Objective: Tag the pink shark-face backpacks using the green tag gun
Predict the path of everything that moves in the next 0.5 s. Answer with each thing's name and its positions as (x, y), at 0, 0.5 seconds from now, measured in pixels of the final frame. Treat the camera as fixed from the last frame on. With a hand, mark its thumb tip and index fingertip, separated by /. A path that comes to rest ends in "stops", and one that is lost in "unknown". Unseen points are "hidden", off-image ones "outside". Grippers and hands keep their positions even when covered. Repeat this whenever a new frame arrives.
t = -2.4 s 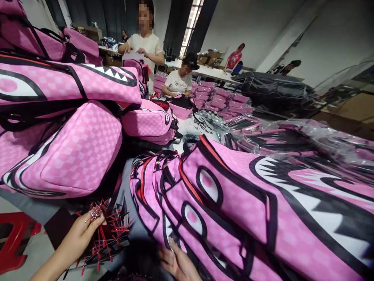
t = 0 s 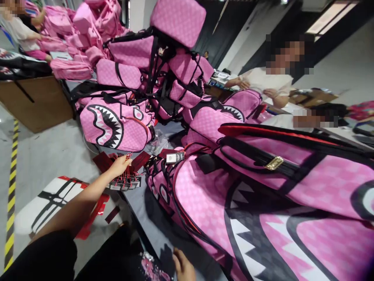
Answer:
bunch of red hang tags: (123, 172) (130, 151)
stack of flat pink shark-face backpacks: (251, 211) (212, 196)
left hand: (135, 161)/(132, 165) (135, 142)/(133, 147)
right hand: (176, 259)/(173, 256) (148, 167)/(150, 163)

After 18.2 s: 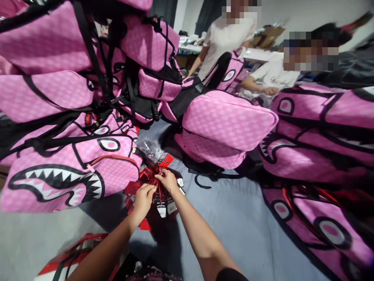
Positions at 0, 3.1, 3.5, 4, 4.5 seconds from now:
bunch of red hang tags: (157, 195) outside outside outside outside
left hand: (155, 188)/(158, 189) outside outside outside (195, 227)/(190, 224)
right hand: (157, 175)/(160, 173) outside outside outside outside/(310, 267)

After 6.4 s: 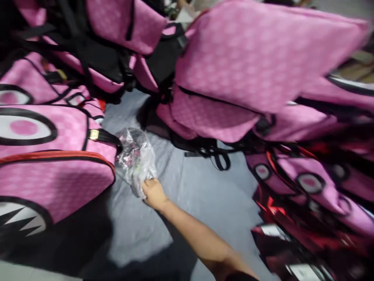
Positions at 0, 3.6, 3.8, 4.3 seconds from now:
bunch of red hang tags: (289, 242) (285, 218) (275, 199) (260, 196)
clear plastic bag holding a green tag gun: (136, 160) (143, 197) stops
right hand: (143, 192)/(141, 186) (252, 214)/(276, 214) (222, 196)/(245, 194) (228, 181)/(243, 175)

